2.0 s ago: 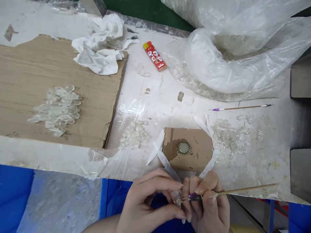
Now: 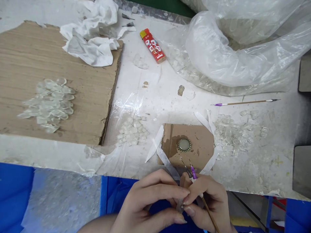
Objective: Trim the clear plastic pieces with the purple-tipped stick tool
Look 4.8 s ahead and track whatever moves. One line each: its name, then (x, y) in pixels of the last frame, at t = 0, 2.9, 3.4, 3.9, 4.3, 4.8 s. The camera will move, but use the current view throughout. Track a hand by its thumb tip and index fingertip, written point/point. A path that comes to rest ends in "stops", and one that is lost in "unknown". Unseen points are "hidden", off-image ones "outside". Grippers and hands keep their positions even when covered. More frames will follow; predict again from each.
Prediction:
purple-tipped stick tool: (204, 202) (204, 209) (204, 210) (205, 206) (203, 205) (202, 206)
clear plastic piece: (180, 205) (187, 215) (186, 215) (182, 209) (180, 211) (181, 214)
right hand: (182, 208)/(176, 212) (187, 230)/(183, 232) (178, 223)/(183, 228) (187, 224)/(181, 228) (184, 219)/(182, 223) (186, 223)/(189, 227)

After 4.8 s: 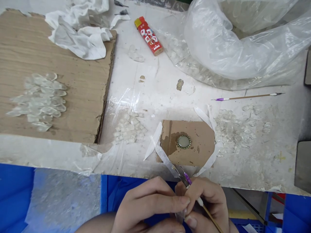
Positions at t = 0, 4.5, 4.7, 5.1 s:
purple-tipped stick tool: (203, 206) (225, 165) (217, 173) (213, 175)
left hand: (184, 230)/(192, 207) (122, 149)/(137, 146) (148, 167)/(157, 163) (162, 170)/(171, 170)
right hand: (186, 225)/(189, 228) (202, 154)/(200, 151) (200, 156)/(194, 154) (195, 153)/(188, 153)

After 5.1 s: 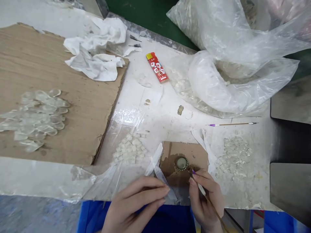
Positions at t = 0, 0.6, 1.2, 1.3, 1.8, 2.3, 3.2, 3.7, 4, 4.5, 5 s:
purple-tipped stick tool: (207, 199) (209, 198) (217, 209) (214, 203) (208, 198) (218, 204) (212, 224) (206, 223) (220, 218) (215, 221) (217, 221)
small clear plastic piece: hidden (168, 200) (169, 200) (168, 200) (168, 194) (167, 199) (167, 199) (169, 198) (168, 201) (168, 205) (167, 205)
left hand: (161, 194)/(171, 195) (167, 200)/(170, 201) (167, 198)/(174, 200) (170, 200)/(172, 203) (164, 191)/(174, 197) (172, 193)/(173, 202) (174, 198)/(171, 200) (169, 202)/(169, 206) (170, 204)/(173, 205) (172, 204)/(166, 201) (169, 206)/(165, 204)
right hand: (192, 176)/(186, 177) (190, 177)/(186, 177) (199, 194)/(197, 192) (195, 187)/(195, 185) (191, 177)/(186, 175) (195, 183)/(197, 180) (197, 214)/(187, 210) (187, 212)/(182, 207) (202, 208)/(193, 202) (194, 220)/(186, 210) (199, 214)/(191, 208)

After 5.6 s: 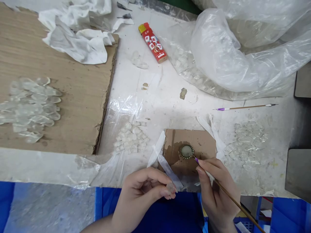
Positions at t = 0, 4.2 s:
purple-tipped stick tool: (224, 189) (234, 204)
small clear plastic piece: (171, 188) outside
left hand: (173, 183)/(170, 186) outside/(223, 226)
right hand: (196, 168)/(194, 161) outside

